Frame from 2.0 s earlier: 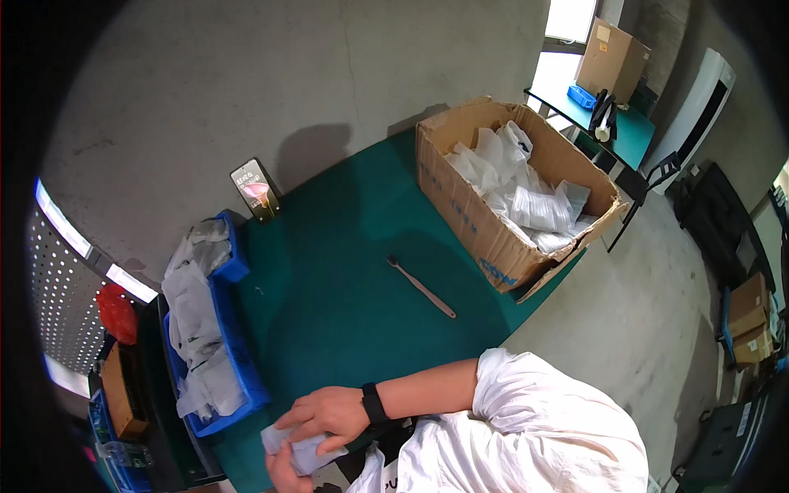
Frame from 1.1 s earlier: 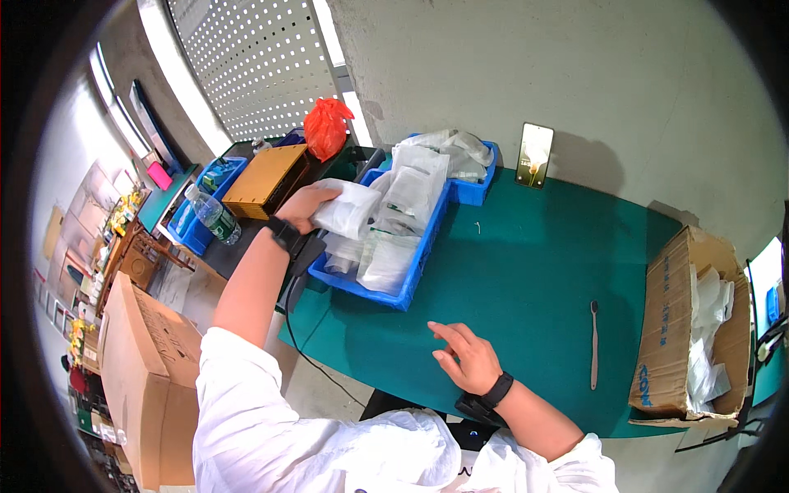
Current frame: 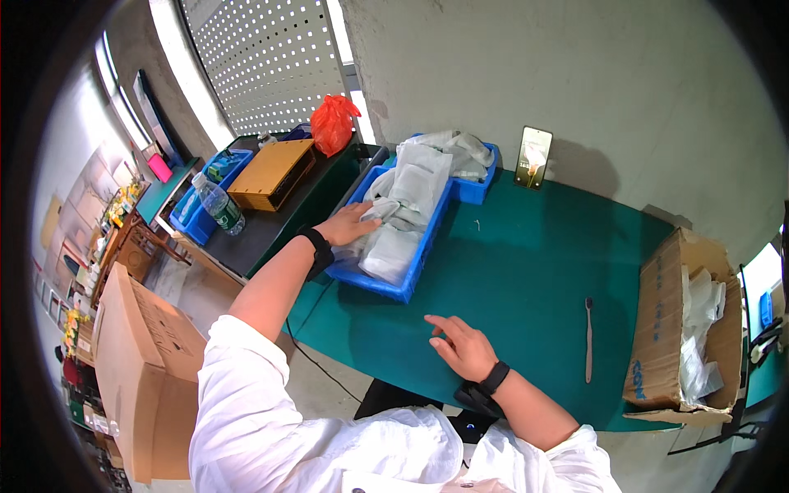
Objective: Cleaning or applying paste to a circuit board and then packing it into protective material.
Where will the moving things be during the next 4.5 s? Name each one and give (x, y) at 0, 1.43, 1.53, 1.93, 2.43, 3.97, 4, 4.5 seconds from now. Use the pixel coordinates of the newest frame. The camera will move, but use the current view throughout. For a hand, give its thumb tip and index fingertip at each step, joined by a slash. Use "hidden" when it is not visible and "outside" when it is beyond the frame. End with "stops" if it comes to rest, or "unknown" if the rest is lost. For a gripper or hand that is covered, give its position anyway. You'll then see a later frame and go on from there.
white foam wrapping sheet: hidden hidden hidden hidden hidden (485, 288) (488, 287) (500, 285)
left hand: (378, 224)/(370, 203) (426, 358)/(425, 341) (425, 358)/(422, 342) (421, 358)/(418, 347) (419, 359)/(417, 347) (472, 284)/(481, 269) (473, 284)/(479, 266) (484, 294)/(475, 252)

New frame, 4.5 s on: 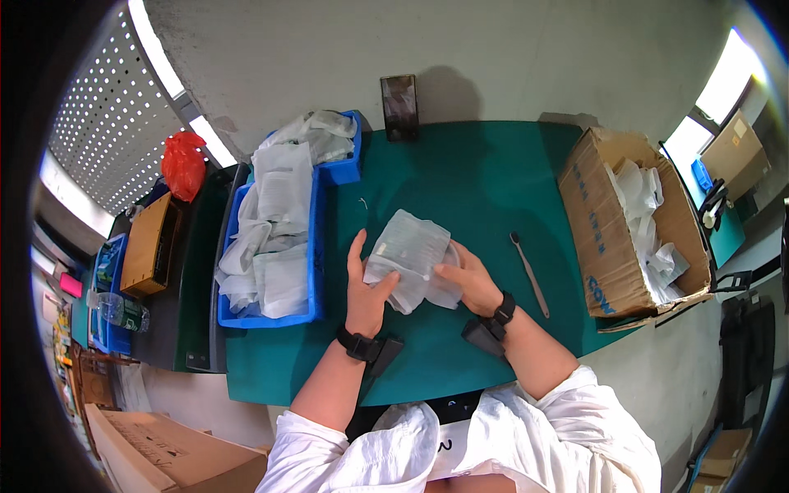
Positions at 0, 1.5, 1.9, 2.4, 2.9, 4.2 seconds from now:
green circuit board: hidden (449, 250) (433, 268) (388, 279) (381, 273) (386, 292)
white foam wrapping sheet: (411, 259) (399, 246) (397, 230) (422, 298) (650, 160) (642, 272)
left hand: (397, 276)/(370, 236) (415, 306)/(413, 277) (428, 305)/(399, 247) (344, 269)/(401, 255) (327, 256)/(402, 247) (357, 299)/(405, 247)
right hand: (441, 261)/(432, 237) (463, 246)/(459, 240) (441, 268)/(447, 265) (438, 291)/(441, 280) (672, 190)/(675, 171) (436, 301)/(440, 286)

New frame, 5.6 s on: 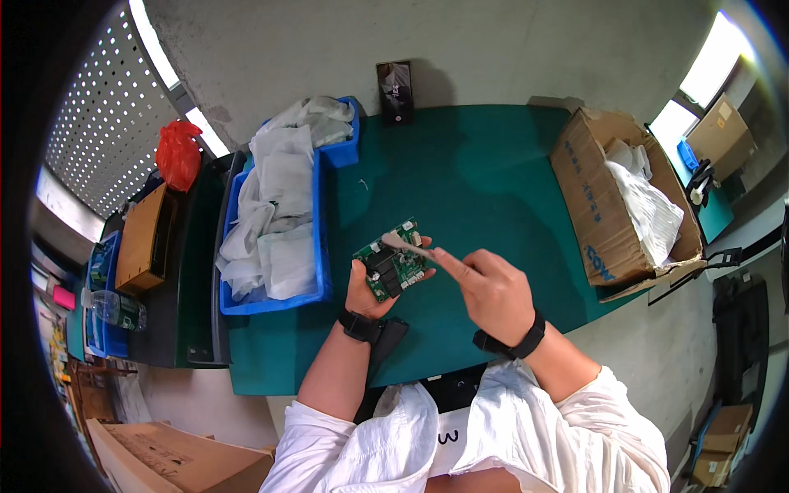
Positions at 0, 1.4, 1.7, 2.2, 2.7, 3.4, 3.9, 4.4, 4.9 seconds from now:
pinkish toothbrush: (425, 253) (403, 264) (402, 262) (417, 251) (425, 252) (440, 260) (446, 268) (442, 275) (404, 268)
green circuit board: (393, 260) (376, 246) (377, 246) (376, 247) (389, 256) stops
left hand: (349, 260)/(409, 226) (326, 240)/(379, 210) (330, 239)/(374, 208) (324, 238)/(383, 211) (330, 231)/(401, 219) (330, 232)/(392, 214) (335, 235)/(392, 216) stops
right hand: (467, 278)/(441, 254) (433, 290)/(413, 262) (433, 289)/(412, 261) (450, 274)/(428, 245) (458, 268)/(433, 247) (472, 278)/(450, 254) (473, 285)/(449, 263) (471, 288)/(450, 269) (442, 280)/(417, 260)

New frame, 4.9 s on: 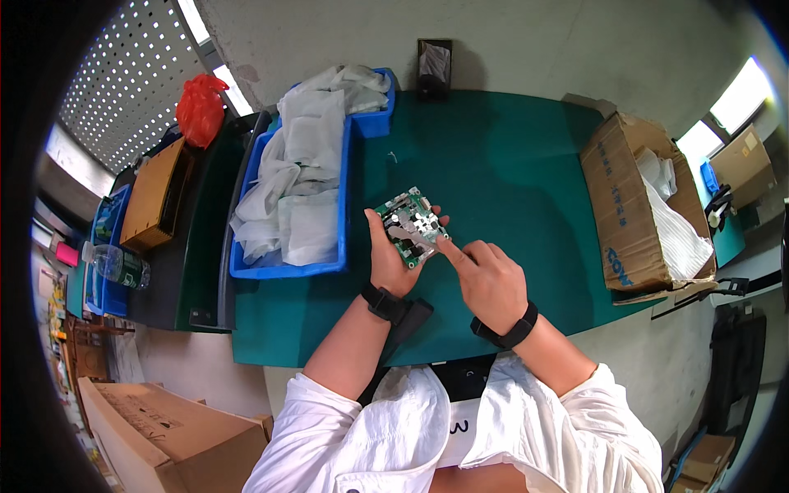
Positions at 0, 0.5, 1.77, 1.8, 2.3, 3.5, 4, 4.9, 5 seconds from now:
pinkish toothbrush: (430, 246) (468, 215) (487, 212) (484, 212) (457, 251) (472, 253) (433, 243) (421, 236) (424, 244)
green circuit board: (411, 228) (420, 231) (411, 228) (410, 227) (410, 226) (410, 228) (409, 228) (396, 218) (395, 217)
left hand: (363, 209)/(422, 198) (385, 242)/(432, 197) (355, 205)/(426, 192) (355, 205)/(426, 192) (361, 204)/(425, 193) (362, 203)/(420, 187) (364, 209)/(412, 191) (342, 214)/(394, 180) (336, 213)/(394, 179)
right hand: (466, 264)/(445, 240) (501, 237)/(485, 213) (506, 232)/(497, 211) (508, 230)/(499, 209) (481, 269)/(469, 247) (492, 266)/(481, 248) (463, 260)/(447, 239) (443, 263)/(433, 235) (447, 272)/(436, 243)

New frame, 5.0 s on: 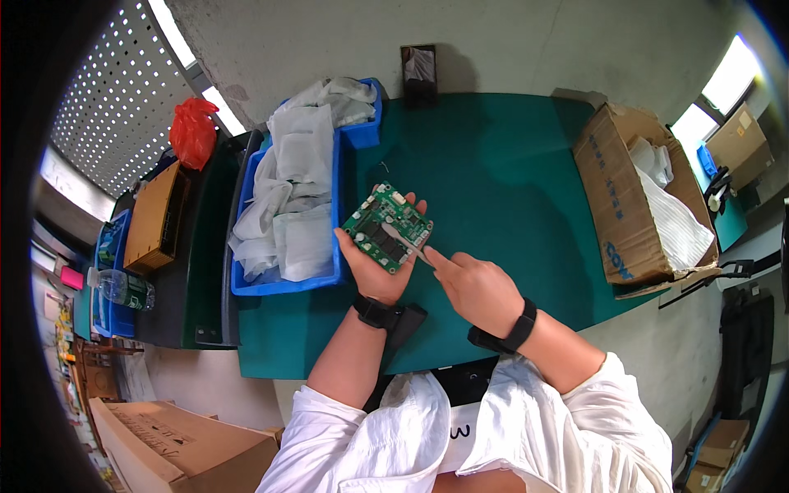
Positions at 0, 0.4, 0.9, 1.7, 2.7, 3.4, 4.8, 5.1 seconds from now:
pinkish toothbrush: (418, 253) (461, 241) (446, 238) (439, 262) (440, 257) (443, 261) (428, 238) (458, 228)
green circuit board: (387, 228) (396, 233) (401, 234) (392, 229) (385, 225) (393, 231) (401, 235) (403, 236)
left hand: (329, 227)/(384, 190) (334, 223)/(403, 195) (344, 221)/(412, 199) (334, 221)/(398, 192) (326, 224)/(390, 190) (335, 223)/(401, 194) (348, 230)/(409, 198) (347, 218)/(411, 196)
right hand: (442, 279)/(429, 251) (487, 266)/(476, 240) (471, 254)/(459, 235) (461, 281)/(452, 257) (462, 274)/(453, 252) (469, 288)/(457, 261) (470, 253)/(450, 228) (488, 249)/(475, 221)

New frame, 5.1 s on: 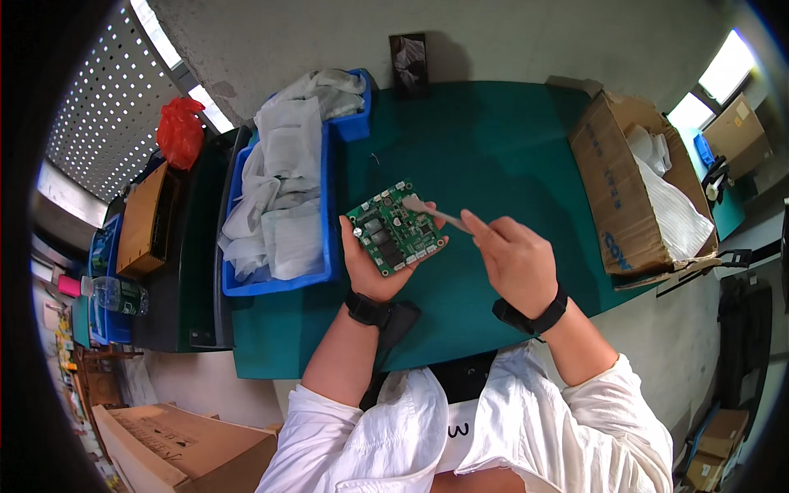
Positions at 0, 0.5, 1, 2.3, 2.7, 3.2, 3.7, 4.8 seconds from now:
pinkish toothbrush: (452, 221) (460, 256) (466, 282) (548, 247) (550, 258) stops
green circuit board: (396, 229) (396, 226) (398, 249) (406, 328) (397, 320) (375, 327) (364, 332) (399, 282)
white foam wrapping sheet: (672, 213) (672, 213) (672, 213) (672, 213) (672, 213) (619, 142) (500, 280) (503, 267)
left hand: (338, 213)/(404, 188) (350, 212)/(404, 191) (345, 239)/(406, 216) (350, 307)/(417, 291) (333, 295)/(411, 281) (315, 323)/(386, 283) (301, 309)/(375, 292) (393, 299)/(369, 284)
right hand: (484, 241)/(470, 213) (490, 279)/(471, 256) (494, 291)/(481, 275) (553, 269)/(553, 248) (659, 182)/(669, 145) (611, 200)/(603, 175) (464, 328)/(439, 322) (443, 290)/(450, 285)

